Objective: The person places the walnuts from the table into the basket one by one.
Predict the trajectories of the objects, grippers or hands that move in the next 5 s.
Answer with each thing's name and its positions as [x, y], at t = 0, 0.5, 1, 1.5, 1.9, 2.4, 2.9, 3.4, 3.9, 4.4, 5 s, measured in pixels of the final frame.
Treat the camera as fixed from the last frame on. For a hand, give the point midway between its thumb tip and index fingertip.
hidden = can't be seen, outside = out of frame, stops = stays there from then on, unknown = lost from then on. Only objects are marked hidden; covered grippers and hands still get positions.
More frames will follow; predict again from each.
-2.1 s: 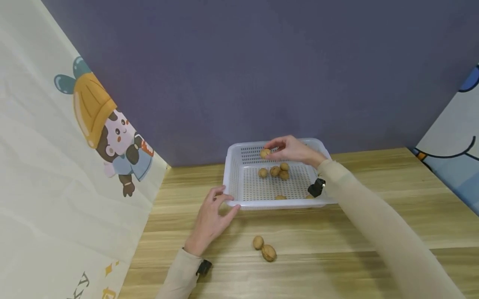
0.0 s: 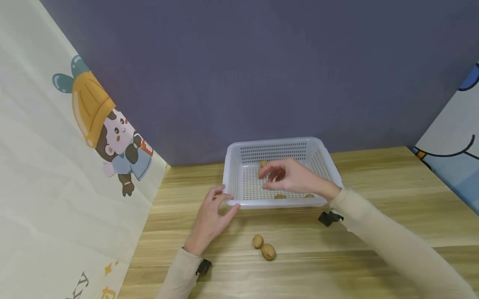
larger brown walnut: [268, 252] [268, 252] [268, 252] [269, 254] [269, 254] [273, 241] [271, 200] [265, 159] [269, 146] [273, 155] [273, 158]
right hand: [263, 185] [265, 242] [268, 257] [270, 259] [270, 259] [274, 245] [275, 203] [268, 160] [270, 146] [275, 154] [274, 158]

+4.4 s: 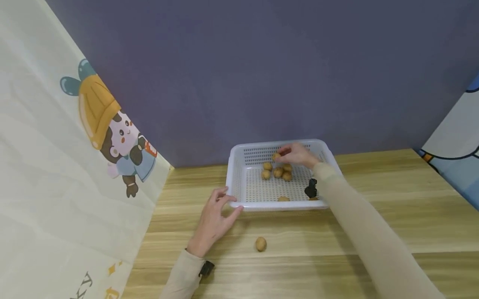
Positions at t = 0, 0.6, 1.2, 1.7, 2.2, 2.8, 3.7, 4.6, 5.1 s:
brown walnut: [260, 244] [260, 244] [260, 244] [260, 244] [260, 244] [260, 244] [260, 244] [264, 171] [266, 153]
right hand: [278, 156] [278, 160] [279, 159] [278, 152] [270, 182] [264, 237] [260, 247] [267, 173] [268, 152]

